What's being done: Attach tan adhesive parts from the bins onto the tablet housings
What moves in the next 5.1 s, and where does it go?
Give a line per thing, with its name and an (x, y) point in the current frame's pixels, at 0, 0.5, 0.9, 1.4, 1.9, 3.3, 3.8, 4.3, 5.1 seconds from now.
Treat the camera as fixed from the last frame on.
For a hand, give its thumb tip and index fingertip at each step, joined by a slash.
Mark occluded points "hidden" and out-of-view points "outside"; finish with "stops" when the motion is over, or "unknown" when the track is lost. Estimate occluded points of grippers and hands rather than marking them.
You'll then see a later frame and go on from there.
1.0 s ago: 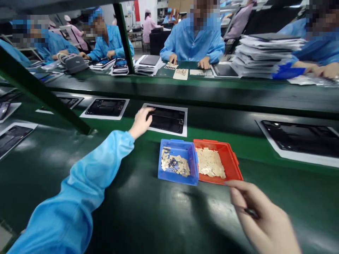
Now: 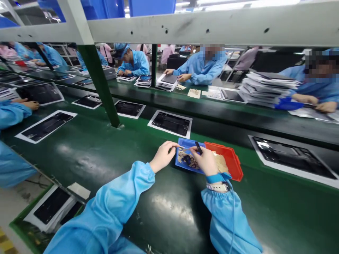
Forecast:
black tweezers: (199, 148) (214, 151) (218, 152) (237, 155) (226, 160) (260, 180) (225, 182) (233, 165) (237, 168)
small tan-backed adhesive part: (182, 147) (198, 150) (199, 150) (201, 156) (205, 159) (230, 189) (211, 170) (197, 156) (198, 158)
left hand: (175, 149)/(180, 148) (195, 152)/(196, 152) (198, 152)/(198, 153) (199, 155)/(198, 151) (204, 158)/(204, 158) (241, 181)/(240, 189) unknown
right hand: (191, 149)/(190, 151) (200, 148)/(199, 149) (202, 147)/(197, 150) (228, 155)/(228, 160) (206, 159)/(204, 161) (236, 187)/(240, 156) (206, 182)/(200, 162) (224, 161)/(218, 157) (222, 163)/(217, 158)

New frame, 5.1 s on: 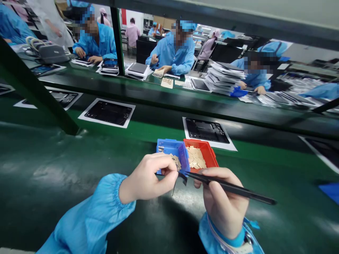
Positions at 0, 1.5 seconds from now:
black tweezers: (229, 187) (216, 188)
small tan-backed adhesive part: (182, 176) (172, 169)
left hand: (174, 171)/(168, 178) (174, 167)/(166, 169)
right hand: (210, 179)/(204, 172) (200, 181)/(195, 176)

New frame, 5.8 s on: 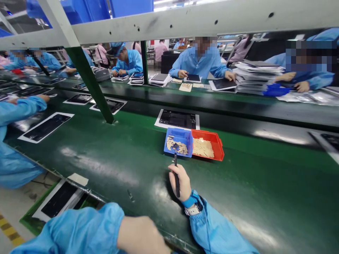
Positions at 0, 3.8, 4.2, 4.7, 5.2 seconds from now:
black tweezers: (176, 176) (178, 167) (177, 174) stops
left hand: (156, 248)/(153, 243) (148, 128)/(151, 129) (176, 166)/(180, 171) (175, 167)/(182, 169) (174, 169)/(182, 172)

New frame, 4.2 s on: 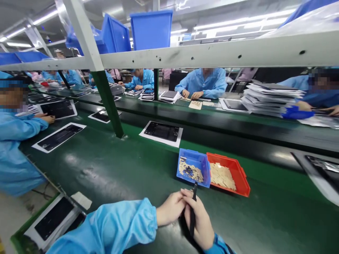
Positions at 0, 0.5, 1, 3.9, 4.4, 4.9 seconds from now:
black tablet housing on white sheet: (325, 174) (325, 174) (325, 174) (161, 244) (159, 242) (163, 236)
black tweezers: (193, 210) (192, 213) (193, 214) hidden (168, 197) (166, 204)
small tan-backed adhesive part: (197, 183) (191, 184) (192, 185) hidden (154, 190) (147, 200)
left hand: (190, 198)/(195, 205) (188, 200)/(198, 203) (188, 203)/(197, 208) (154, 187)/(155, 188) (151, 202)/(148, 201) (143, 198)/(142, 201)

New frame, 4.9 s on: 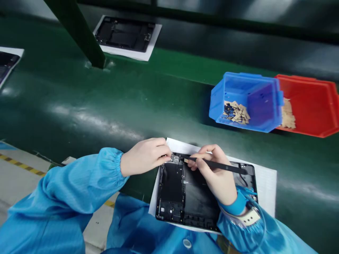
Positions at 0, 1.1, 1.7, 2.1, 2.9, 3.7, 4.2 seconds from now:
black tweezers: (215, 164) (212, 162) (212, 161) (212, 165) (218, 166) (181, 183) (179, 188)
left hand: (170, 156)/(168, 157) (170, 155)/(165, 158) (170, 156)/(169, 157) (168, 160)/(174, 155) (167, 159)/(177, 157) (170, 160)/(174, 157) (170, 169)/(175, 157)
right hand: (195, 155)/(201, 154) (189, 154)/(195, 157) (188, 155)/(194, 157) (188, 157)/(192, 160) (193, 158)/(198, 164) (181, 168)/(183, 172) (178, 168)/(178, 169)

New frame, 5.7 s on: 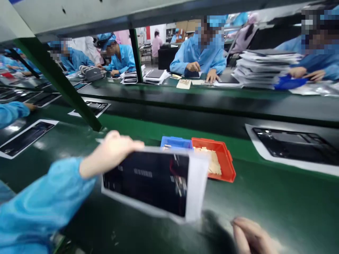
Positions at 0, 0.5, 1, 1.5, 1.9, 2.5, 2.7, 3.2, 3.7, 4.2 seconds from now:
black tablet housing on white sheet: (147, 180) (159, 118) (149, 120) stops
black tweezers: hidden hidden hidden (166, 148) (169, 148) (183, 164) (182, 190) (187, 199) (177, 202) (233, 177)
small tan-backed adhesive part: hidden hidden hidden hidden hidden (161, 162) (164, 185) (167, 192) (165, 193) (168, 198)
left hand: (131, 145)/(141, 146) (156, 103)/(159, 103) (139, 150)/(143, 144) (139, 159)/(144, 154) (139, 159)/(144, 155) (152, 167)/(155, 158) (161, 188)/(163, 189) (164, 194)/(167, 194) (164, 194)/(168, 192) (163, 198)/(167, 198)

